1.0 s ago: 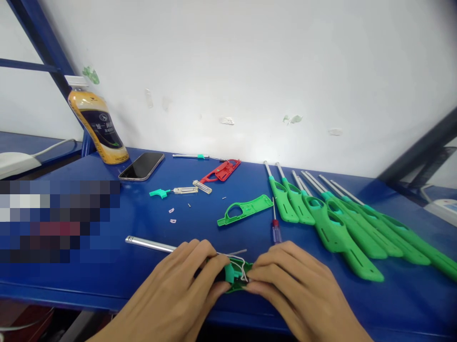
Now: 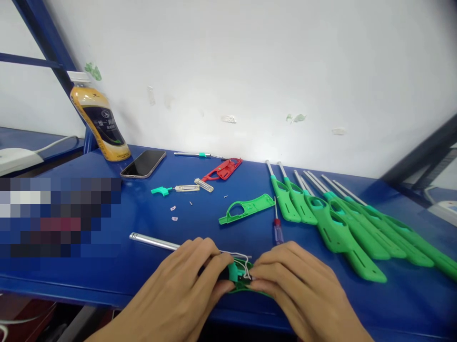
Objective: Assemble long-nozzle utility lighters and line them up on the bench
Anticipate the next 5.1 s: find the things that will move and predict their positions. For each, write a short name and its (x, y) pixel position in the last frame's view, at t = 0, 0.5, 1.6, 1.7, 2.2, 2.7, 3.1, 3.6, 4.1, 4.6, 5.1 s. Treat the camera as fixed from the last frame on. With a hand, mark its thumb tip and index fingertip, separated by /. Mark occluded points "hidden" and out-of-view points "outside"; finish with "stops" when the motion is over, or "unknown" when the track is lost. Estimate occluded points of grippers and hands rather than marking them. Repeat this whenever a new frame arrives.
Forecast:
open green lighter body with metal nozzle: (233, 272) (233, 273) (234, 275) (234, 275) (229, 270) stops
left hand: (221, 275)/(234, 264) (221, 273)/(230, 268) (227, 279)/(233, 274) (226, 279)/(234, 272) (209, 263)/(233, 256) (198, 255)/(211, 254) (199, 252)/(210, 258) (204, 259)/(225, 262) (205, 258)/(222, 266) stops
right hand: (257, 278)/(252, 280) (254, 278)/(253, 287) (249, 287)/(254, 297) (248, 288)/(253, 293) (250, 281)/(254, 283) (248, 283)/(248, 267) (250, 282)/(239, 255) (250, 283)/(240, 262) (249, 284)/(237, 261) (251, 283)/(239, 268) (264, 263)/(245, 252)

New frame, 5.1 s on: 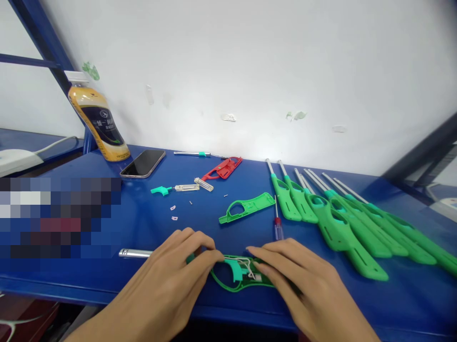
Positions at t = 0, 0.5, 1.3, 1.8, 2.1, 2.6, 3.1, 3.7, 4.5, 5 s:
clear fuel tank: (188, 188) (188, 188) (233, 221) (279, 260) (278, 259) (278, 259) (272, 265) (269, 266) (261, 277) (276, 261)
small metal valve lever: (174, 207) (174, 207) hidden hidden hidden (194, 206) (249, 254) (251, 263) (255, 260) (257, 259)
left hand: (205, 259)/(225, 265) (174, 195)/(180, 190) (212, 213)/(213, 214) (176, 203)/(180, 205) (172, 203)/(172, 204) (192, 206)/(188, 214) (244, 249)/(250, 264) (264, 250)/(245, 268) (267, 271)/(213, 283) (246, 245)/(249, 246)
right hand: (265, 262)/(245, 251) (265, 263)/(248, 253) (274, 266)/(270, 225) (275, 261)/(264, 245) (273, 263)/(263, 247) (275, 263)/(264, 249) (277, 269)/(263, 260) (277, 272)/(261, 260) (273, 271)/(257, 274) (287, 259)/(261, 239)

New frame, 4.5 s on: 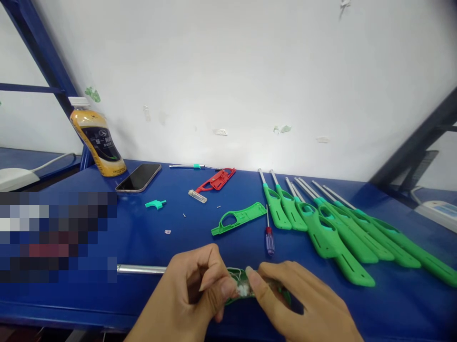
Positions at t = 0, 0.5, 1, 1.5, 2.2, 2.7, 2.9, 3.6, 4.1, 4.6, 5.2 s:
clear fuel tank: (248, 287) (259, 270) (257, 282) (252, 279) (252, 278) (253, 275) (253, 273) (253, 272) (253, 269) (244, 264) (234, 254)
small metal valve lever: (240, 270) (242, 269) hidden hidden hidden hidden hidden hidden hidden (231, 266) (220, 254)
left hand: (252, 280)/(202, 295) (234, 256)/(238, 257) (223, 270)/(240, 275) (227, 278)/(235, 285) (228, 277)/(239, 282) (230, 277)/(239, 280) (230, 276)/(236, 282) (229, 277)/(236, 283) (225, 278)/(232, 288) (225, 281)/(228, 292) (228, 285)/(230, 295)
right hand: (262, 281)/(248, 286) (274, 269)/(248, 249) (255, 273)/(242, 268) (255, 266)/(242, 273) (258, 266)/(242, 272) (255, 270)/(242, 269) (257, 269)/(244, 268) (256, 266)/(244, 267) (257, 263)/(244, 265) (255, 253)/(238, 260) (247, 246)/(228, 249)

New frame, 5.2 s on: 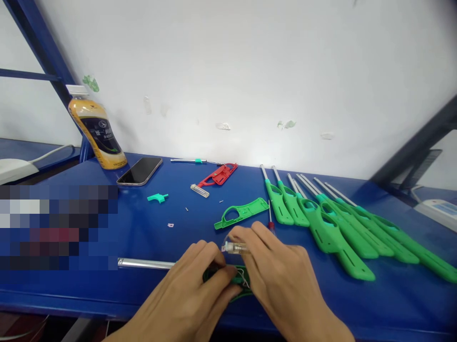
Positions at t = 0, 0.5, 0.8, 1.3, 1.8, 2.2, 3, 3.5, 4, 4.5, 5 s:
clear fuel tank: (238, 248) (254, 257) (264, 271) (265, 275) (271, 261) (268, 260) (263, 262) (264, 260) (259, 264) (259, 267) (260, 263)
small metal valve lever: (224, 248) (237, 259) (246, 274) (248, 280) (253, 261) (249, 261) (244, 262) (245, 259) hidden hidden hidden
left hand: (232, 278)/(233, 288) (235, 287)/(238, 280) (229, 288)/(240, 278) (221, 253)/(238, 245) (226, 249)/(246, 248) (234, 256)/(246, 258) (230, 261)/(246, 262) (237, 252)/(243, 258) (233, 262)/(243, 267) (225, 265)/(242, 266) (234, 259)/(243, 266)
right hand: (251, 241)/(231, 243) (254, 245)/(239, 250) (262, 261)/(247, 262) (263, 265)/(247, 269) (259, 263)/(253, 256) (264, 258)/(259, 270) (256, 260)/(249, 267) (257, 261)/(249, 263) (258, 265)/(249, 266) stops

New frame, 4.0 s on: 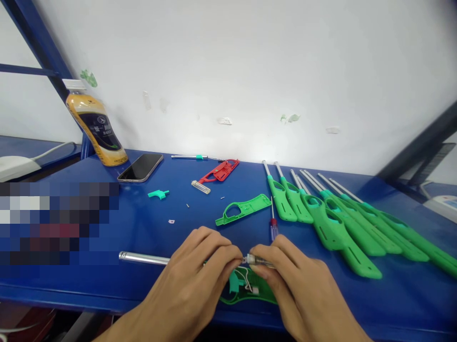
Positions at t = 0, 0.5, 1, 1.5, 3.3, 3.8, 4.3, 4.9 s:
clear fuel tank: (261, 261) (261, 264) (262, 260) (266, 264) hidden hidden (274, 280) (273, 278)
left hand: (235, 259)/(245, 264) (226, 262)/(244, 263) (235, 256)/(245, 263) (230, 266)/(246, 259) unknown

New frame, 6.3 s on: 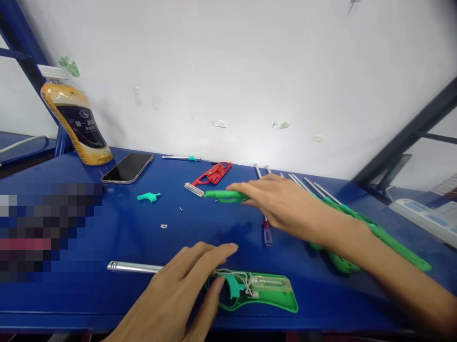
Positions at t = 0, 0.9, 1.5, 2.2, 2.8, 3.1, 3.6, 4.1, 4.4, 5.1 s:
open green lighter body with metal nozzle: (228, 283) (228, 284) (231, 293) (229, 282) (229, 283) (228, 284) (228, 282) (227, 282) (220, 281) (226, 287)
green lighter cover half: (236, 197) (252, 279) (251, 297) (256, 316) (276, 323) (274, 328) (279, 314) (288, 274) (260, 280) (243, 287)
left hand: (213, 274)/(232, 247) (209, 266)/(222, 281) (206, 268)/(222, 283) (211, 271)/(221, 277) (216, 274)/(222, 280) (215, 275)/(221, 280) (215, 273)/(223, 280) (209, 266)/(218, 285) (198, 256)/(213, 255) (185, 277)/(211, 274)
right hand: (254, 201)/(232, 195) (248, 283)/(243, 294) (264, 303)/(253, 309) (258, 316)/(227, 279) (267, 310)/(241, 279) (263, 318)/(243, 286) (263, 308)/(247, 272) (269, 287)/(273, 256) (240, 306)/(242, 264) (216, 317)/(222, 266)

